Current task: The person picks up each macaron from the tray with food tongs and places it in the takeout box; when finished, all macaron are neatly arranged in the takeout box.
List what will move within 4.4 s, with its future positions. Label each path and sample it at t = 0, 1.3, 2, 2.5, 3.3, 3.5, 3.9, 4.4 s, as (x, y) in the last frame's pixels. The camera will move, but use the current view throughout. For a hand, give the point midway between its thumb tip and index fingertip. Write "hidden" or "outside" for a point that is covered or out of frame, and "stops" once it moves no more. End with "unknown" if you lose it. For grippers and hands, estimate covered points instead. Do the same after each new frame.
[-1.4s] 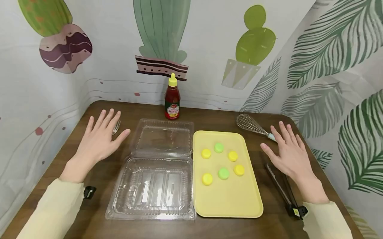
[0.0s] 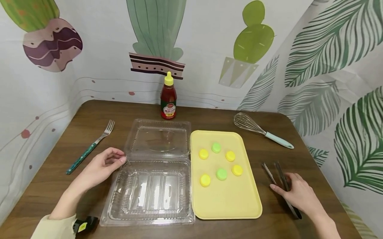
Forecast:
metal food tongs: (282, 190) (271, 153) (259, 150) (251, 156) (248, 159) (248, 159) (248, 158) (247, 153)
right hand: (280, 181) (274, 155) (258, 154) (251, 160) (250, 163) (250, 162) (250, 161) (249, 156)

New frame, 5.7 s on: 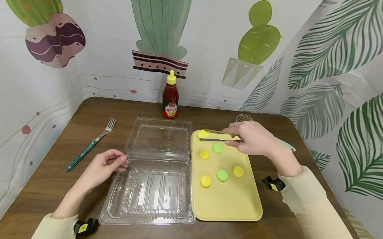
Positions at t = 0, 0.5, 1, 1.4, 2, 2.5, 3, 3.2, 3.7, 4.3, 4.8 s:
metal food tongs: (223, 136) (202, 140) (183, 153) (172, 160) (162, 166) (159, 171) (158, 172) (158, 172) (158, 172) (162, 170) (169, 165)
yellow macaron: (203, 135) (181, 142) (163, 155) (152, 164) (143, 171) (142, 175) stops
right hand: (225, 140) (203, 143) (185, 153) (174, 161) (165, 167) (161, 172) (164, 176) (164, 177) (163, 176) (165, 171) (174, 167)

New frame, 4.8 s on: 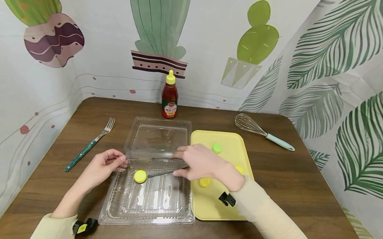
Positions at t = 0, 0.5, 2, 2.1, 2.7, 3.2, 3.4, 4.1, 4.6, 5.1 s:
metal food tongs: (169, 165) (184, 156) (228, 145) (229, 145) (232, 149) (233, 150) (233, 150) (233, 150) (233, 149) (231, 146)
right hand: (174, 167) (187, 158) (231, 147) (232, 148) (236, 152) (236, 153) (236, 153) (235, 153) (235, 152) (234, 150)

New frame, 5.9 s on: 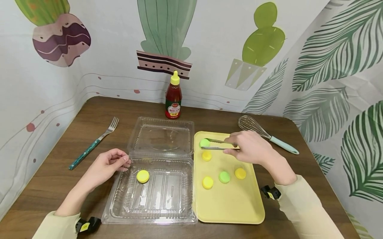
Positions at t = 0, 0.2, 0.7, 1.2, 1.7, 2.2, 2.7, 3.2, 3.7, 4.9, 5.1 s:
metal food tongs: (223, 145) (217, 146) (202, 152) (188, 160) (177, 168) (167, 177) (161, 184) (156, 192) (156, 192) (160, 187) (162, 186)
green macaron: (205, 143) (199, 145) (183, 152) (168, 162) (158, 171) (148, 181) (142, 191) (138, 199) stops
right hand: (226, 150) (221, 151) (206, 156) (192, 163) (182, 170) (171, 178) (167, 188) (164, 195) (163, 196) (165, 190) (167, 187)

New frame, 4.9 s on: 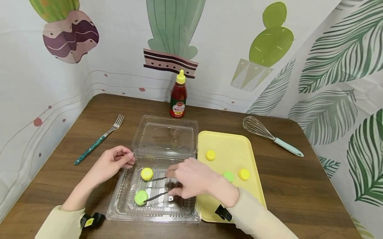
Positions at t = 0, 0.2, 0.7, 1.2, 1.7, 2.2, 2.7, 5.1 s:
metal food tongs: (164, 185) (166, 184) (178, 173) (190, 161) (210, 148) (222, 149) (226, 154) (228, 152)
right hand: (169, 188) (171, 185) (181, 174) (193, 162) (213, 152) (224, 152) (228, 157) (231, 156)

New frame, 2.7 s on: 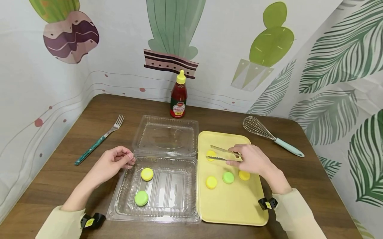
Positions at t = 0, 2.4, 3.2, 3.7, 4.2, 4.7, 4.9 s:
metal food tongs: (226, 155) (229, 153) (222, 151) (211, 154) (202, 159) (195, 163) (193, 164)
yellow macaron: (211, 155) (212, 151) (204, 148) (192, 153) (182, 159) (175, 164) (174, 167)
right hand: (228, 157) (232, 156) (225, 154) (214, 158) (205, 163) (197, 166) (196, 167)

